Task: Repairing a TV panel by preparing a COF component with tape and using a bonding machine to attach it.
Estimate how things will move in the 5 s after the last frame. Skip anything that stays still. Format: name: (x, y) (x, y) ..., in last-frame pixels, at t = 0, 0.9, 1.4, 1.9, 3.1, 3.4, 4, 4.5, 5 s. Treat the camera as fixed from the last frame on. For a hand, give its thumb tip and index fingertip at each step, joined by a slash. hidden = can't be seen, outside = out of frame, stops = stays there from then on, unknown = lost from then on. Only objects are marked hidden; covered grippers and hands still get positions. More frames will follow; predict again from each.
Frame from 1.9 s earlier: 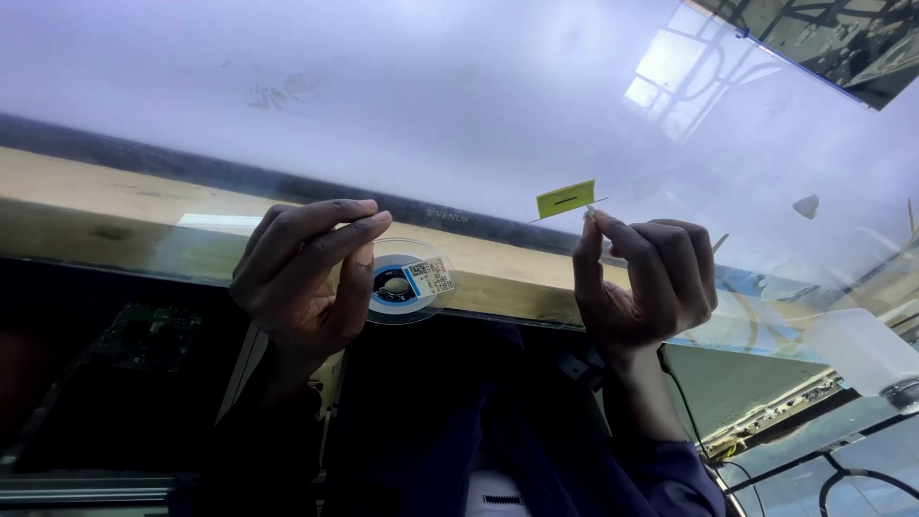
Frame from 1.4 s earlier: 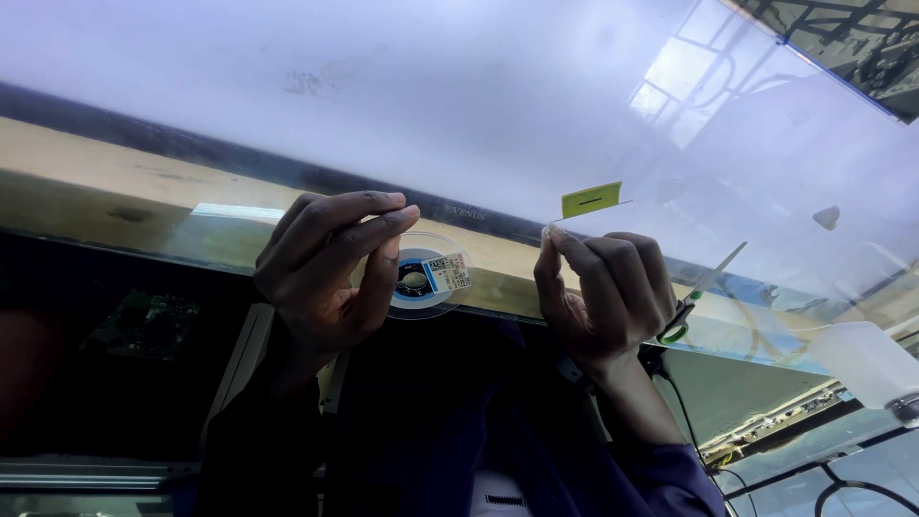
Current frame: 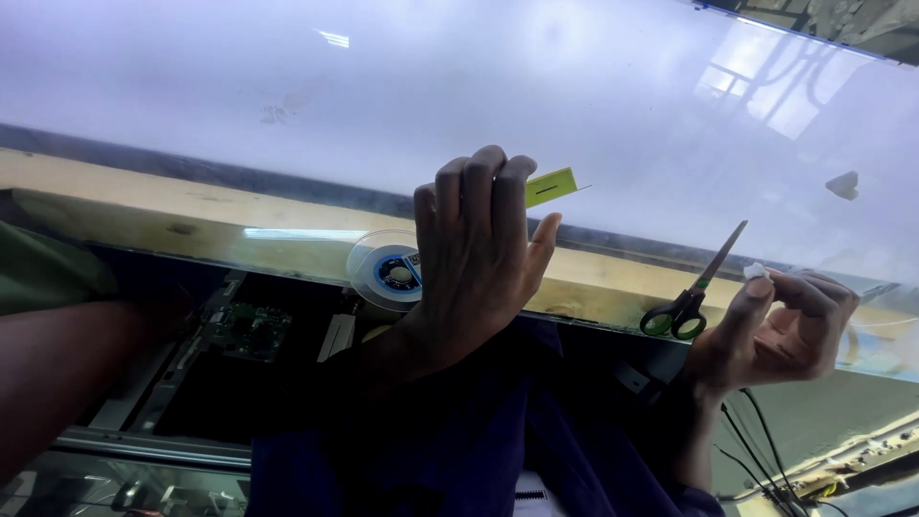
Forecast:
yellow COF film: (549, 187) (548, 187) (549, 191) (550, 196) (560, 207) (560, 209) (572, 251) (573, 246) (605, 254)
small white cotton wad: (755, 271) (763, 281) (762, 282) (763, 282) (762, 282) (761, 283) (759, 285) (764, 282) (802, 257)
left hand: (552, 211)/(523, 167) (550, 207)/(529, 180) (547, 208)/(531, 186) (544, 209)/(535, 193) (540, 207)/(539, 201) (540, 210)/(540, 203) (576, 257)/(560, 255) (584, 251)/(587, 227) (629, 261)/(589, 244)
right hand: (772, 277)/(762, 283) (780, 286)/(775, 294) (780, 285)/(772, 293) (780, 286)/(773, 295) (778, 286)/(773, 295) (778, 288)/(771, 293) (778, 287)/(770, 294) (783, 291)/(773, 292) (842, 292)/(880, 270)

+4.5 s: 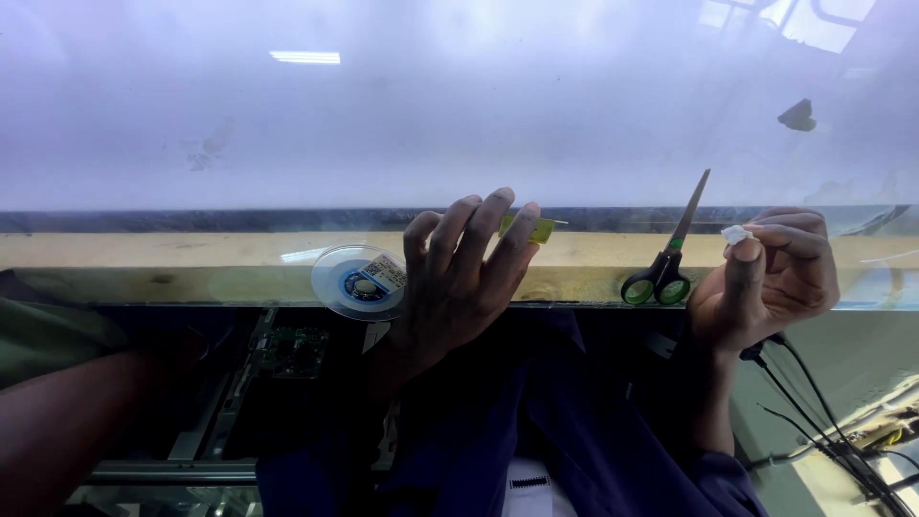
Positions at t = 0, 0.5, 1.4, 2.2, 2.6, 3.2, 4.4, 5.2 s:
yellow COF film: (528, 228) (522, 219) (546, 227) (547, 226) hidden hidden (551, 239) (551, 239)
small white cotton wad: (737, 234) (768, 195) stops
long green circuit board strip: hidden hidden outside outside outside outside (741, 297) (698, 333)
left hand: (535, 233)/(529, 209) (577, 237)/(533, 226) (559, 261)/(531, 260) (536, 264)/(520, 264) (685, 370)/(675, 363) outside outside outside
right hand: (750, 242)/(749, 243) (825, 231)/(862, 201) outside outside outside outside (719, 437)/(728, 421) (673, 441)/(683, 433)

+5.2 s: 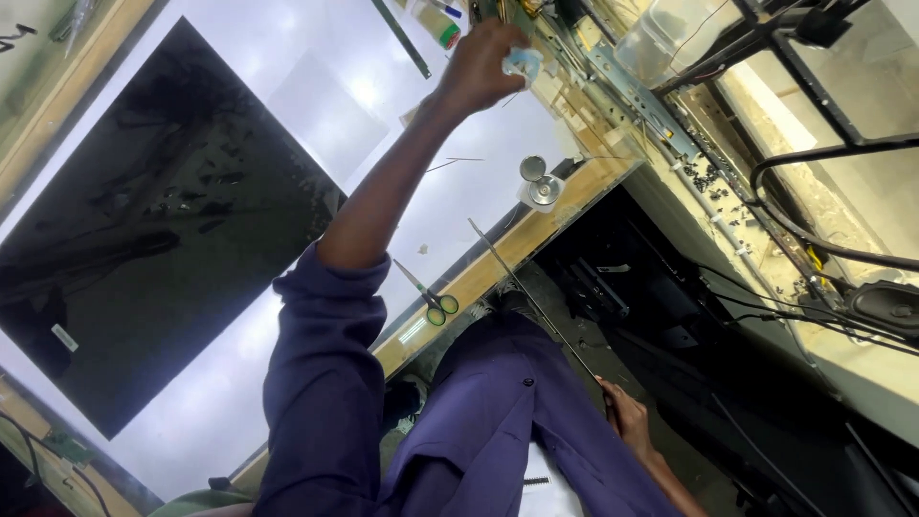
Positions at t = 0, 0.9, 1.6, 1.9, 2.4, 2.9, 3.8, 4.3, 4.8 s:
long green circuit board strip: (540, 312) (481, 278) (320, 298) stops
left hand: (523, 80)/(526, 46) (255, 319)/(245, 310) (339, 345)/(333, 326) stops
right hand: (612, 394)/(599, 380) (484, 319)/(468, 307) (322, 311)/(326, 305) stops

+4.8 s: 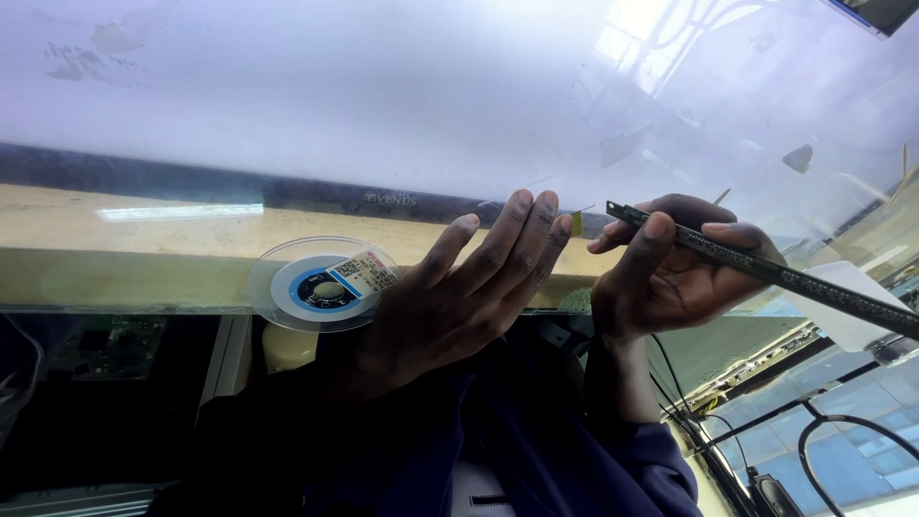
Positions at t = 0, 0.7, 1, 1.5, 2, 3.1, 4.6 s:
long green circuit board strip: (771, 271) (760, 282) (764, 280) (758, 287) (766, 286) (768, 275) (760, 298)
left hand: (540, 260)/(569, 214) (541, 262)/(568, 214) (542, 262)/(568, 214) (539, 264)/(569, 214) (540, 262)/(567, 216) (541, 260)/(570, 216) (537, 293)/(547, 293)
right hand: (669, 212)/(706, 231) (640, 221)/(684, 239) (648, 217)/(691, 236) (639, 224)/(684, 245) (660, 222)/(703, 242) (662, 214)/(704, 233) (647, 274)/(684, 273)

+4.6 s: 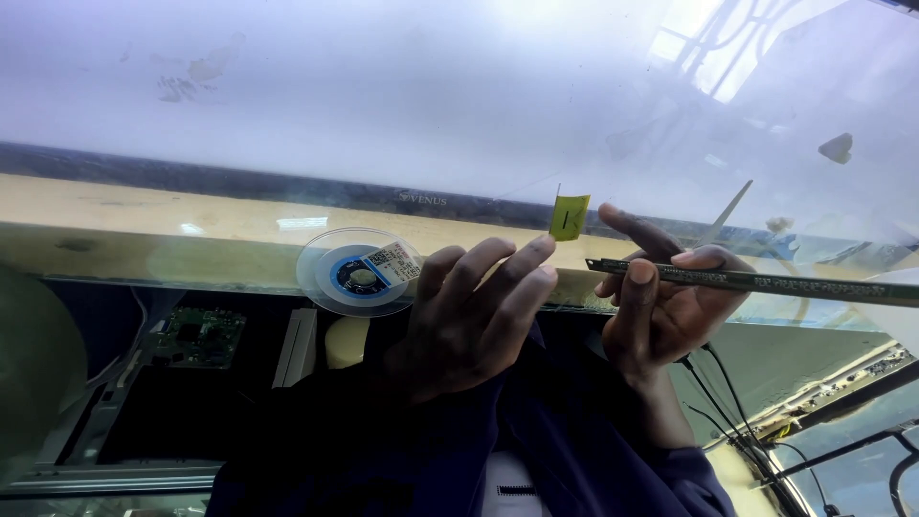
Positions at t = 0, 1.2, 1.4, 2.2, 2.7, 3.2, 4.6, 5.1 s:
yellow COF film: (569, 217) (560, 215) (545, 199) (539, 193) (536, 191) (535, 191) (537, 196) (539, 199)
long green circuit board strip: (758, 283) (748, 305) (738, 300) (719, 246) (719, 239) (718, 255) (733, 251) (729, 276)
left hand: (537, 278)/(543, 277) (565, 225)/(571, 221) (551, 216)/(550, 215) (528, 240)/(550, 203) (529, 232)/(546, 199) (527, 232)/(545, 200) (528, 232)/(545, 209) (531, 229)/(548, 212)
right hand: (644, 261)/(684, 260) (640, 271)/(677, 276) (628, 256)/(668, 267) (618, 212)/(662, 218) (624, 203)/(670, 210) (616, 215)/(659, 224) (644, 202)/(686, 215) (611, 228)/(653, 237)

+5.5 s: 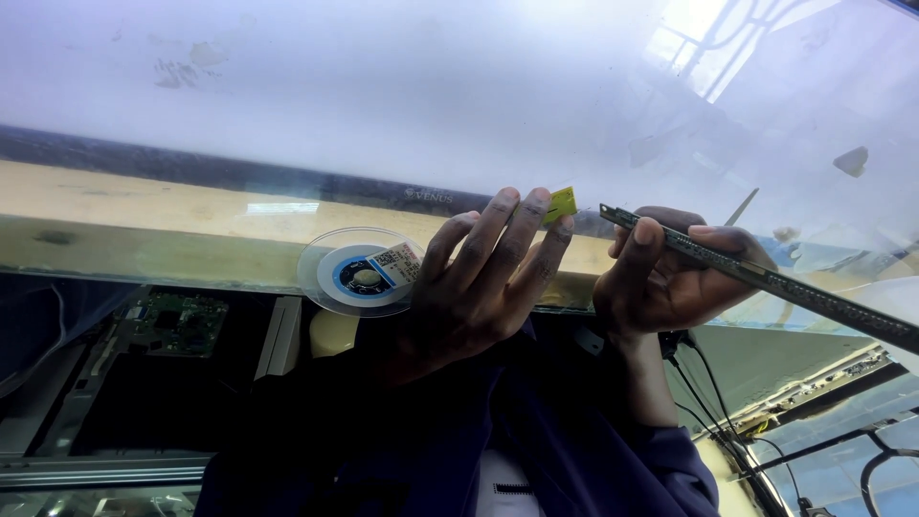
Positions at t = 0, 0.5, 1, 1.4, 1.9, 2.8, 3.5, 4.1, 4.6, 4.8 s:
yellow COF film: (560, 204) (559, 205) (559, 204) (559, 204) (559, 205) (559, 204) (556, 207) (555, 224) (537, 243) (543, 263)
long green circuit board strip: (764, 279) (754, 289) (752, 295) (763, 289) (767, 282) (762, 287) (766, 278) (776, 228) (736, 160) (709, 165)
left hand: (543, 235)/(566, 220) (543, 238)/(567, 217) (546, 237)/(567, 219) (544, 233)/(568, 219) (546, 234)/(566, 220) (545, 234)/(565, 221) (545, 235)/(565, 221) (536, 244)/(559, 245) (526, 276)/(572, 262) (537, 303)/(566, 278)
right hand: (657, 222)/(701, 234) (636, 233)/(681, 245) (633, 234)/(674, 248) (658, 227)/(700, 245) (664, 223)/(707, 240) (646, 230)/(689, 243) (653, 222)/(699, 236) (640, 256)/(656, 232) (639, 272)/(676, 225) (637, 274)/(677, 225)

